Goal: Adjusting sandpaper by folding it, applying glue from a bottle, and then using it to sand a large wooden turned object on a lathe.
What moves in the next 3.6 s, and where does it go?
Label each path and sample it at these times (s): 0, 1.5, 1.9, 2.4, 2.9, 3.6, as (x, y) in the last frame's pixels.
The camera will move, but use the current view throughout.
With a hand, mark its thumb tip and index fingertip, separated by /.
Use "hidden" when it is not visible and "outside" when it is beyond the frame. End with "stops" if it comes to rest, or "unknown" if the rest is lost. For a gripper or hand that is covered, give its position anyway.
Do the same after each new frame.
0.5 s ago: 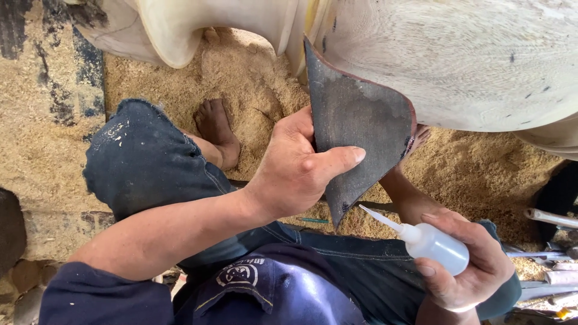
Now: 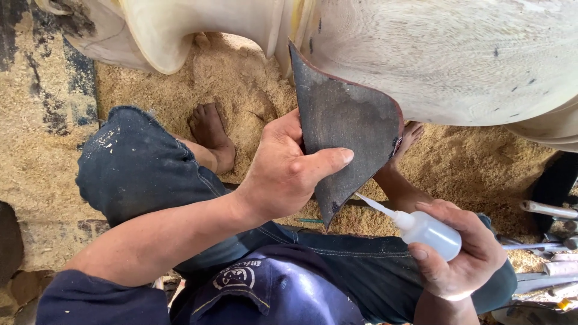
dark gray sandpaper sheet: (343, 128) (372, 174) (368, 195) (368, 206) (368, 201) (351, 170)
white plastic glue bottle: (426, 233) (550, 11) outside stops
left hand: (341, 156)/(347, 138) (357, 165)/(355, 185) (361, 174)/(345, 200) (359, 185)/(366, 181) (358, 181)/(364, 174) (338, 179)/(360, 143)
right hand: (413, 246)/(433, 210) (508, 30)/outside (476, 177)/(446, 135) (389, 200)/(393, 198) (387, 190)/(390, 181) (369, 200)/(364, 192)

